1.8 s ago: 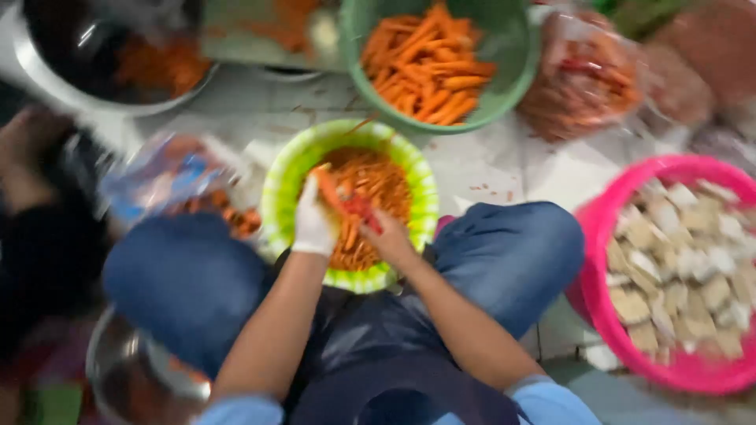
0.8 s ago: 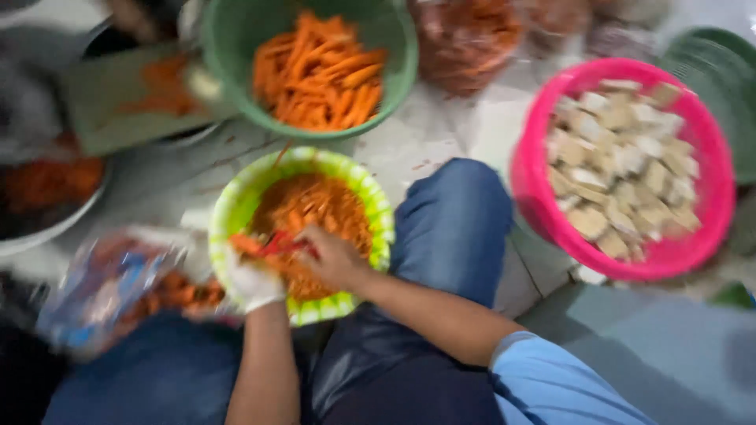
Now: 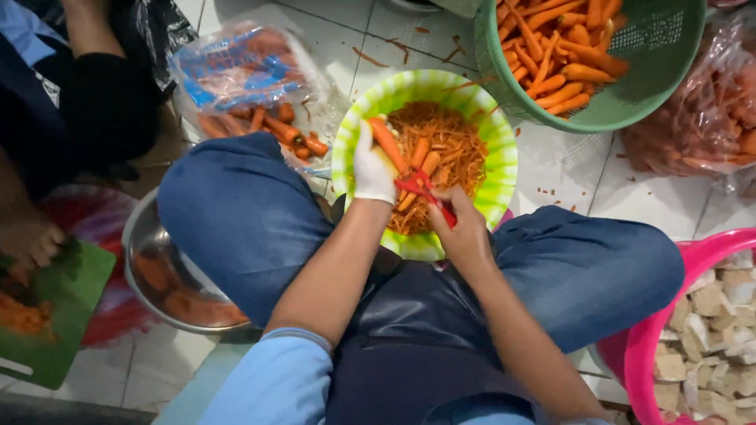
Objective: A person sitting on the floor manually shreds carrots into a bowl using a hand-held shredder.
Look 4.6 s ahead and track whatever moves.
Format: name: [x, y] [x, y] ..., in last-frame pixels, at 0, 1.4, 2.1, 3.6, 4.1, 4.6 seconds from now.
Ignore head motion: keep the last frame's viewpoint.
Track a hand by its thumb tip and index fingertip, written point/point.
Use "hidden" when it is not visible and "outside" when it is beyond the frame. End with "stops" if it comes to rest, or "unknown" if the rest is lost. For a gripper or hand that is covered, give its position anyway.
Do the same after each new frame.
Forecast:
red hand-held peeler: [425, 194] [410, 163] [448, 202] [448, 243] [401, 177] [439, 190]
left hand: [358, 119]/[379, 117] [352, 105]/[375, 103] [352, 104]/[373, 101] [354, 103]/[377, 101] stops
right hand: [429, 209]/[432, 195] [415, 176]/[423, 165] [453, 218]/[463, 207] [453, 253]/[456, 245] [401, 194]/[410, 183] [449, 209]/[458, 198]

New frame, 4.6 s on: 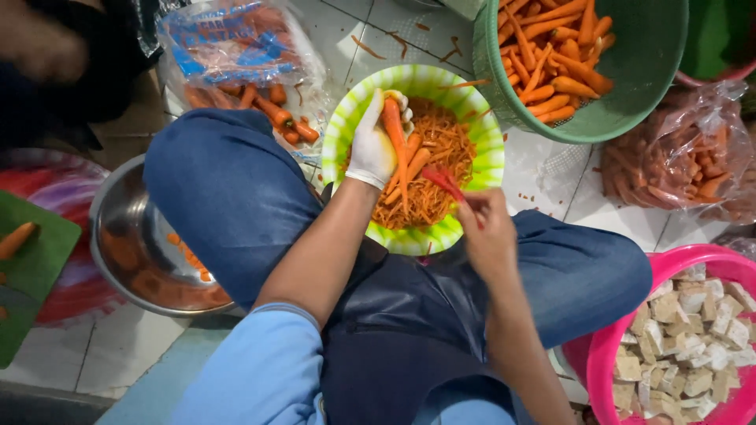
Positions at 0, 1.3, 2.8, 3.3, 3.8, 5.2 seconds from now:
red hand-held peeler: [448, 187] [420, 240] [441, 186] [517, 162] [535, 161] [436, 172]
carrot with long thin tip: [397, 139] [391, 137] [385, 145] [468, 166] [494, 169] [408, 118]
left hand: [373, 93]/[394, 96] [355, 95]/[379, 93] [367, 98]/[379, 99] [431, 143]/[441, 150] [492, 177]/[493, 177] [391, 96]/[407, 105]
right hand: [457, 206]/[466, 196] [424, 253]/[427, 242] [437, 207]/[441, 187] [497, 181]/[503, 175] [521, 169]/[517, 162] [437, 195]/[444, 185]

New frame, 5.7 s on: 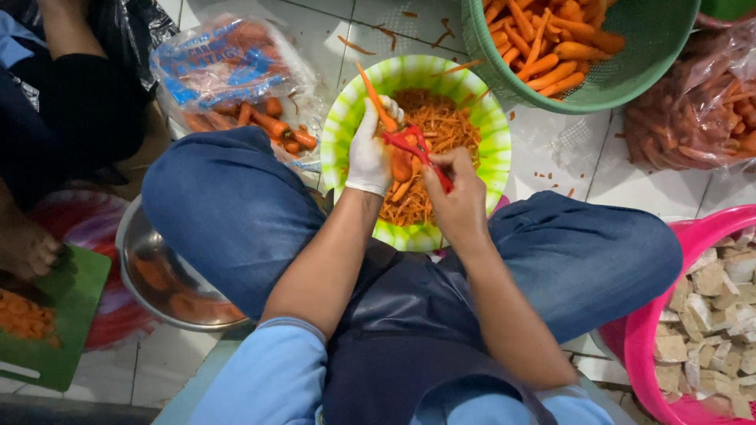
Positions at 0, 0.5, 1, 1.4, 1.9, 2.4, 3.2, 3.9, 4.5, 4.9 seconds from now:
red hand-held peeler: [418, 152] [444, 187] [422, 224] [415, 163] [436, 205] [427, 224] [438, 177] [422, 188] [465, 214] [418, 174]
carrot with long thin tip: [387, 128] [381, 128] [377, 127] [381, 129] [377, 133] [379, 137] [404, 144] [392, 137] [390, 137] [395, 130]
left hand: [363, 101]/[383, 105] [356, 98]/[379, 90] [359, 94]/[374, 81] [360, 97]/[378, 101] [359, 92]/[374, 101] [360, 94]/[375, 103] [390, 102]/[407, 105] [383, 105]/[389, 108] [366, 89]/[382, 98] [367, 97]/[381, 105]
right hand: [426, 170]/[431, 159] [452, 204]/[458, 196] [434, 241]/[437, 232] [421, 183]/[429, 170] [445, 221]/[447, 210] [437, 238]/[438, 227] [408, 193]/[425, 185] [437, 212]/[434, 196] [477, 226]/[477, 215] [468, 224]/[468, 212]

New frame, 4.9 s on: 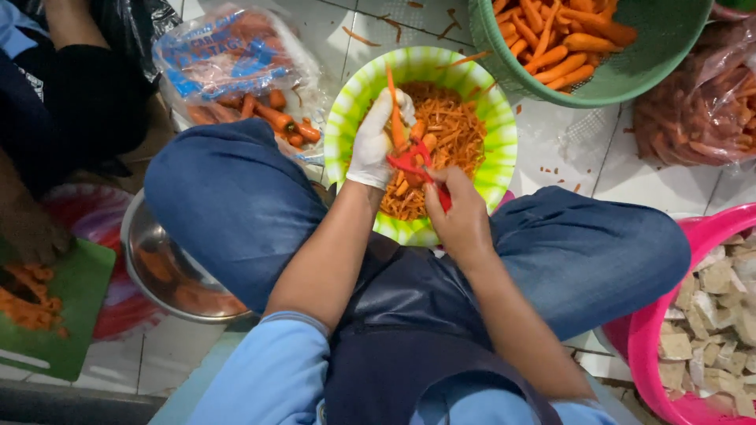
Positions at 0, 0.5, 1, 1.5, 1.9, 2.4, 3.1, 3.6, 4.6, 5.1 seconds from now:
red hand-held peeler: [421, 170] [443, 210] [430, 164] [451, 204] [425, 204] [411, 168] [418, 165] [447, 183] [462, 158] [461, 170]
carrot with long thin tip: [397, 125] [395, 139] [404, 135] [389, 135] [386, 136] [382, 133] [383, 129] [387, 130] [406, 146] [424, 130]
left hand: [369, 91]/[383, 100] [366, 95]/[380, 102] [389, 91]/[404, 106] [364, 84]/[381, 101] [359, 86]/[375, 100] [360, 90]/[369, 103] [362, 88]/[373, 97] [363, 83]/[378, 87] [376, 99]/[386, 106] [428, 126]/[430, 120]
right hand: [470, 222]/[470, 210] [452, 228]/[451, 215] [437, 182]/[440, 167] [461, 220]/[463, 208] [431, 222]/[433, 210] [423, 191]/[426, 178] [428, 187]/[432, 172] [456, 204]/[463, 193] [435, 169]/[441, 164] [468, 162]/[442, 171]

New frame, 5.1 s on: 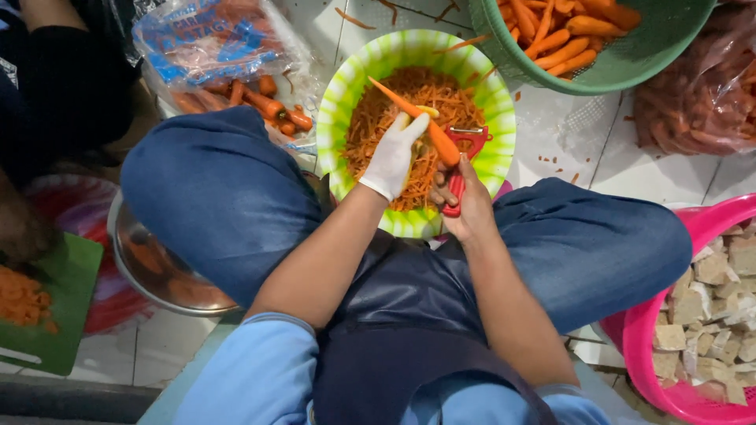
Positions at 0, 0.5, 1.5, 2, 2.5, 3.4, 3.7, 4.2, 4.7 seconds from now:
red hand-held peeler: [461, 163] [451, 154] [419, 183] [414, 194] [408, 192] [494, 153] [477, 160] [487, 145] [458, 161]
carrot with long thin tip: [423, 122] [402, 115] [447, 40] hidden hidden hidden hidden hidden hidden
thick tapered carrot: [416, 151] [416, 151] [416, 151] [409, 138] [405, 129] [425, 171] [430, 177] [436, 168] [426, 185]
left hand: [427, 117]/[429, 110] [402, 104]/[406, 106] [434, 48]/[443, 43] [422, 147]/[429, 138] [393, 158]/[406, 148] [415, 197]/[403, 183] [418, 194]/[412, 186] [426, 202]/[417, 190] [433, 196]/[419, 182]
right hand: [468, 155]/[441, 164] [456, 168]/[452, 173] [427, 189]/[436, 199] [419, 204]/[424, 210] [412, 198]/[417, 207] [491, 150]/[519, 153] [475, 150]/[488, 163] [490, 119]/[500, 142] [427, 179]/[455, 160]

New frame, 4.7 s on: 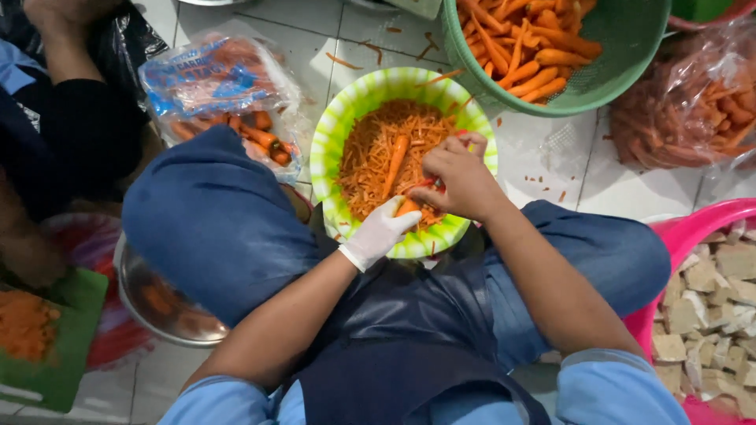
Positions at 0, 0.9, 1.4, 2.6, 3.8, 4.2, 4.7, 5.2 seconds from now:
red hand-held peeler: [435, 181] [474, 125] [430, 170] [426, 153] hidden [453, 132] [425, 158] [490, 181]
thick tapered carrot: [412, 204] [418, 190] [399, 201] [398, 192] [393, 169] [400, 181] [394, 193] [400, 168]
left hand: [417, 216]/[405, 202] [404, 222]/[397, 206] [404, 211]/[393, 203] [409, 207]/[407, 191] [388, 199]/[391, 178] [400, 205]/[403, 181] [408, 210]/[397, 187] [392, 201]/[390, 181]
right hand: [406, 199]/[432, 180] [431, 167]/[455, 159] [396, 185]/[421, 175] [393, 170]/[417, 158] [444, 159]/[471, 159] [418, 144]/[444, 141] [388, 168]/[418, 159] [456, 206]/[464, 191]

